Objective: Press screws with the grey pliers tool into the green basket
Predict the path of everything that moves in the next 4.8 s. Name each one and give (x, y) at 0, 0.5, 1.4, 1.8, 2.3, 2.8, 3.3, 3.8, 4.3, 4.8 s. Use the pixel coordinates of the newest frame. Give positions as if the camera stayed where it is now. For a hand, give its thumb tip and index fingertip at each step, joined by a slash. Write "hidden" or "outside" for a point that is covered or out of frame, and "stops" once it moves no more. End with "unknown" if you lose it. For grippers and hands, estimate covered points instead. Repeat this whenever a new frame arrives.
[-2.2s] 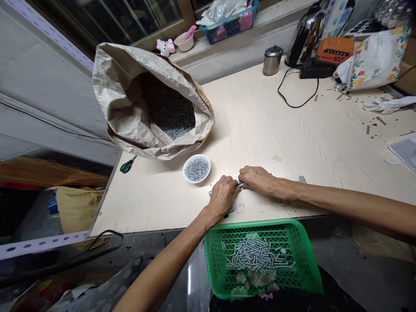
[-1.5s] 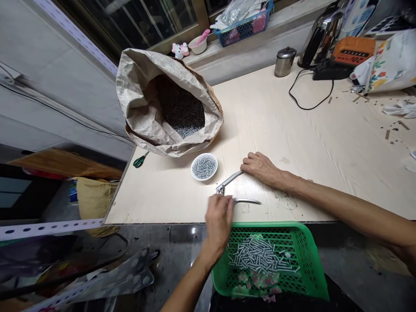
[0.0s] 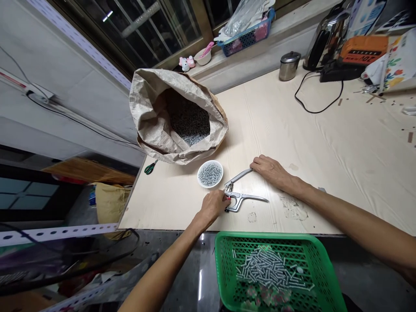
small silver screw: hidden hidden hidden (210, 174) (207, 173) (202, 173) (212, 193) (226, 203) (226, 205) (227, 208)
left hand: (226, 200)/(225, 204) (221, 203)/(223, 207) (204, 175)/(207, 176) (214, 172)/(212, 175) (210, 173)/(210, 175) (204, 172)/(205, 177) (213, 193)/(215, 196) (226, 201)/(225, 206) (232, 205)/(226, 209) (233, 207)/(226, 211)
right hand: (258, 166)/(255, 172) (258, 167)/(255, 172) (258, 167)/(255, 173) (227, 171)/(220, 167) (210, 172)/(206, 174) (205, 171)/(204, 173) (241, 195)/(245, 193) (251, 195)/(253, 202) (253, 194)/(252, 201) (251, 205)/(241, 175)

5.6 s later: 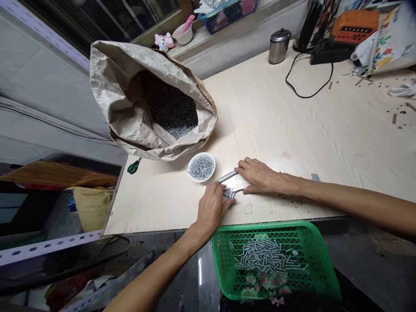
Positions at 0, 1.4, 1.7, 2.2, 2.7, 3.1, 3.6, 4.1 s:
small silver screw: hidden hidden hidden hidden hidden hidden (225, 192) (221, 206)
left hand: (232, 197)/(227, 187) (218, 204)/(216, 210) (221, 204)/(220, 212) (219, 211)/(221, 206) (200, 171)/(203, 172) (230, 193)/(235, 188) (225, 196)/(227, 197) (222, 203)/(221, 209)
right hand: (244, 192)/(239, 177) (236, 168)/(233, 171) (236, 167)/(235, 169) stops

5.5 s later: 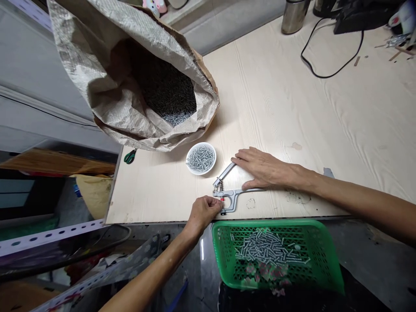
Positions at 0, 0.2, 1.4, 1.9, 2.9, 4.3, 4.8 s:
grey metal pliers: (230, 187) (231, 190) (244, 192) (237, 188) (227, 177) (228, 176) (229, 180)
right hand: (242, 187)/(233, 165) (252, 202)/(233, 166) (251, 196)/(247, 182) (252, 192)/(243, 182) (249, 174)/(247, 180) (248, 173)/(248, 179) (249, 179)/(251, 185)

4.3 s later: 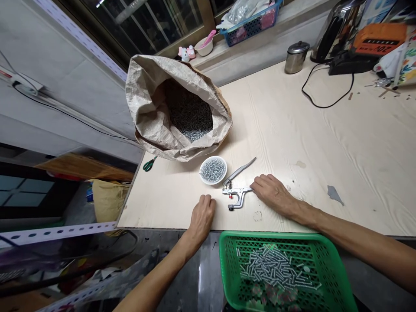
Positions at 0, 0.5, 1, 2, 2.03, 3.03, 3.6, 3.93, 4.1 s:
grey metal pliers: (238, 187) (239, 190) (240, 189) (241, 195) (241, 194) (240, 197) stops
small silver screw: hidden (231, 204) (232, 203) (234, 211) (235, 212) (234, 215) (235, 214) (236, 216) hidden
left hand: (210, 207)/(215, 208) (231, 203)/(230, 205) (236, 202)/(231, 205) (240, 210)/(230, 215) (240, 210)/(231, 216) (235, 213)/(234, 218) (237, 212)/(234, 220) (241, 215)/(231, 223) unknown
right hand: (257, 185)/(256, 192) (258, 190)/(260, 197) (259, 188)/(260, 196) (255, 192)/(257, 195) (254, 192)/(255, 193) (254, 200)/(257, 201) (257, 197)/(260, 203) (256, 198)/(259, 203) (255, 202)/(256, 200)

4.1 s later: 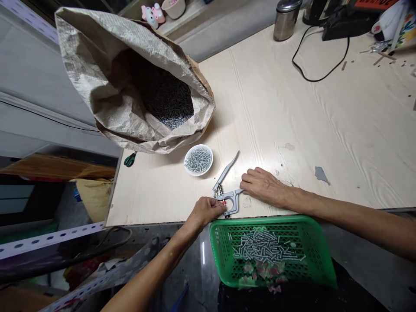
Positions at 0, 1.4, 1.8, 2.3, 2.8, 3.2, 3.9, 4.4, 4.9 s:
grey metal pliers: (229, 188) (231, 191) (242, 186) (239, 185) (230, 185) (235, 170) stops
small silver screw: hidden hidden hidden hidden hidden hidden hidden (203, 175) (225, 186)
right hand: (243, 190)/(244, 188) (247, 192)/(242, 178) (253, 190)/(250, 177) (252, 191)/(243, 176) (243, 184)/(243, 185) (250, 170)/(249, 172) (248, 169)/(248, 172) (249, 168)/(249, 172) (253, 169)/(248, 174)

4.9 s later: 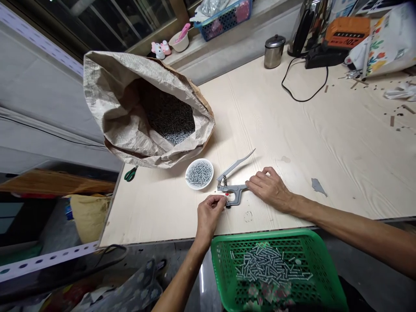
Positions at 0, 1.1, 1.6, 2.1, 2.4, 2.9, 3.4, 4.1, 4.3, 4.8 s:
grey metal pliers: (233, 183) (234, 190) (235, 190) (245, 187) (244, 190) (232, 194) stops
small silver screw: (227, 199) (229, 207) (229, 209) (229, 210) (228, 211) (228, 213) hidden hidden hidden hidden
left hand: (226, 197)/(227, 200) (230, 206)/(227, 214) (229, 205)/(228, 214) (247, 194)/(244, 174) (247, 191)/(244, 188) (222, 204)/(219, 212) (234, 234)/(230, 233) (208, 168)/(211, 170) (208, 170)/(212, 171) (206, 190)/(208, 195)
right hand: (253, 182)/(249, 187) (248, 200)/(237, 174) (250, 195)/(242, 176) (253, 195)/(247, 181) (250, 184)/(253, 187) (250, 197)/(245, 192) (246, 192)/(245, 193) stops

